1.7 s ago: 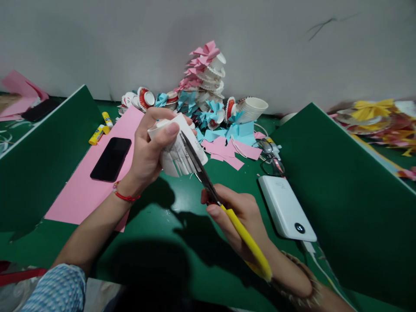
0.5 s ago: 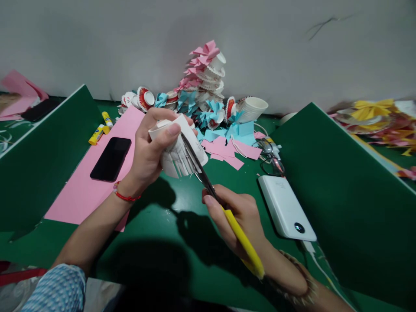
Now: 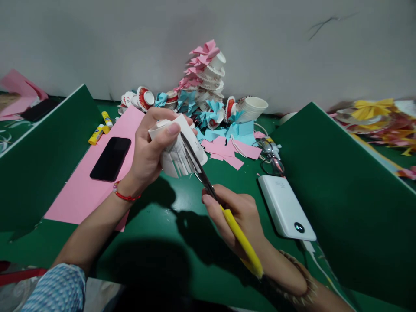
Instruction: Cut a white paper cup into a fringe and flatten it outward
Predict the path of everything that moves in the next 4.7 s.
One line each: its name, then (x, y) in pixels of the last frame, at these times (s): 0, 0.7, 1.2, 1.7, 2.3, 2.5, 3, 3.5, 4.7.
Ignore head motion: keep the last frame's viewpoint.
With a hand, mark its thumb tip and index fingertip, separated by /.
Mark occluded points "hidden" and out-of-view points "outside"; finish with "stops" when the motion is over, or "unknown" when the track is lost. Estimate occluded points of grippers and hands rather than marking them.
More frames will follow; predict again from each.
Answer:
white fringed paper cup: (179, 146) (168, 137) (175, 144) (175, 143) (175, 144) (175, 143) (176, 144) stops
left hand: (179, 123)/(176, 122) (162, 107)/(160, 112) (175, 116)/(169, 117) (174, 116)/(170, 117) (174, 117)/(169, 117) (174, 117)/(169, 118) (171, 116)/(170, 119) (174, 116)/(170, 119) (175, 116)/(172, 122)
right hand: (201, 197)/(214, 216) (197, 224)/(194, 199) (202, 221)/(197, 198) (207, 220)/(197, 199) (208, 215)/(196, 198) (210, 216)/(197, 200) (210, 215)/(199, 203) (202, 215)/(196, 201) (192, 202)/(205, 212)

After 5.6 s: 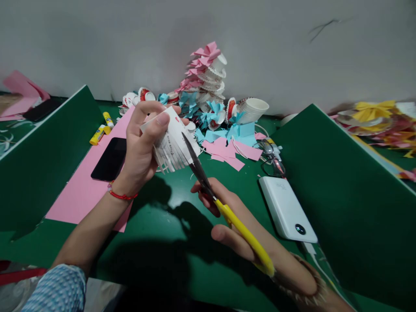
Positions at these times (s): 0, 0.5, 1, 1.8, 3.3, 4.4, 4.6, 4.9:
left hand: (169, 113)/(165, 115) (173, 116)/(168, 117) (169, 116)/(168, 118) (172, 117)/(167, 117) (171, 115)/(170, 120) (174, 116)/(172, 121) (173, 116)/(171, 120) (172, 114)/(166, 115)
right hand: (211, 232)/(193, 198) (213, 228)/(192, 195) (213, 228)/(192, 195) (212, 224)/(192, 194) (196, 208)/(201, 204) (192, 206)/(205, 209) (191, 205)/(202, 204) (200, 231)/(192, 197)

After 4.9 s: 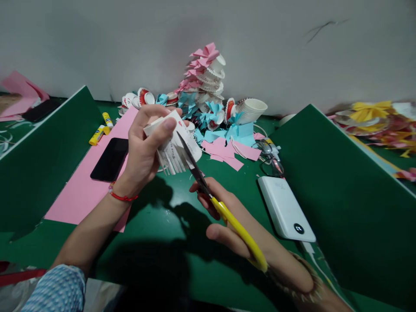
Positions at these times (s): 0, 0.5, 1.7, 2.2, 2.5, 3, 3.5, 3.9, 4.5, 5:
white fringed paper cup: (174, 144) (172, 141) (173, 142) (173, 142) (174, 143) (175, 143) (176, 144) (176, 144) (176, 144) (168, 138)
left hand: (173, 115)/(167, 116) (168, 113)/(162, 115) (168, 114)/(165, 117) (167, 113)/(165, 118) (169, 116)/(165, 119) (170, 115)/(165, 119) (170, 117)/(168, 121) (172, 117)/(169, 121) (174, 117)/(168, 121) (160, 107)/(157, 112)
right hand: (200, 231)/(192, 197) (215, 229)/(197, 200) (210, 223)/(195, 200) (210, 221)/(195, 199) (210, 217)/(195, 199) (206, 213)/(199, 201) (198, 211)/(200, 203) (196, 208)/(202, 207) (193, 206)/(205, 208) (217, 234)/(194, 197)

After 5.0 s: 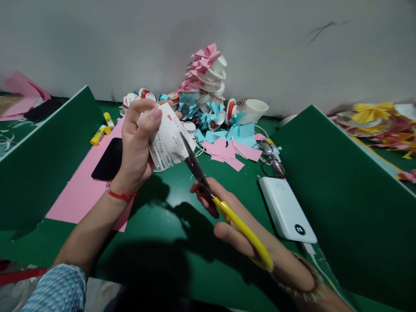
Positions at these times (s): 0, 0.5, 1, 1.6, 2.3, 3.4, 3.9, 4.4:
white fringed paper cup: (168, 137) (172, 141) (173, 142) (174, 143) stops
left hand: (160, 106)/(157, 112) (169, 113)/(163, 115) (171, 116)/(166, 117) (172, 118)/(169, 119) (174, 117)/(170, 118) (172, 115)/(168, 120) stops
right hand: (216, 233)/(194, 197) (213, 224)/(192, 195) (213, 219)/(194, 196) (212, 216)/(197, 199) (199, 210)/(196, 201) (196, 202)/(201, 207) (194, 199)/(204, 211) (194, 198)/(204, 213)

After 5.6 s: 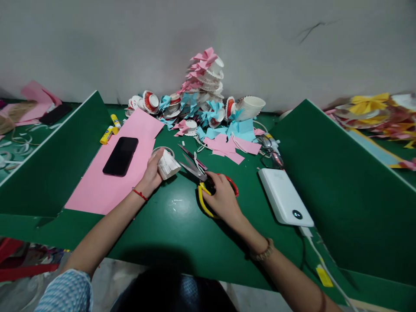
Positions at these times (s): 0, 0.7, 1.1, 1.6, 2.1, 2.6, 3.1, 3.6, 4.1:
white fringed paper cup: (168, 166) (177, 175) (183, 178) (174, 170) (168, 167) (155, 156) (167, 163) stops
scissors with yellow and red handles: (207, 181) (205, 174) (205, 174) (203, 177) (205, 179) (220, 196) (207, 194) stops
left hand: (164, 147)/(165, 151) (173, 156)/(174, 156) (183, 164)/(179, 158) (168, 154)/(169, 152) (169, 154)/(167, 151) (152, 143)/(147, 141) (164, 149)/(160, 149) stops
right hand: (203, 186)/(203, 173) (187, 174)/(176, 167) (195, 179)/(188, 175) (195, 179)/(193, 174) (204, 185)/(204, 168) (203, 202)/(211, 204) (190, 199)/(190, 200) stops

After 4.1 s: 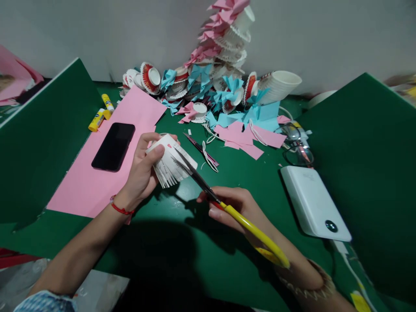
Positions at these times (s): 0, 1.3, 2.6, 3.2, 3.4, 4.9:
left hand: (166, 144)/(159, 142) (166, 146)/(160, 143) (166, 146)/(160, 144) (158, 139)/(150, 137) (163, 143)/(155, 139) (164, 145)/(157, 142)
right hand: (200, 211)/(201, 209) (200, 203)/(210, 216) (198, 204)/(212, 220) (208, 220)/(208, 210) (210, 222)/(208, 211) (207, 213)/(205, 209)

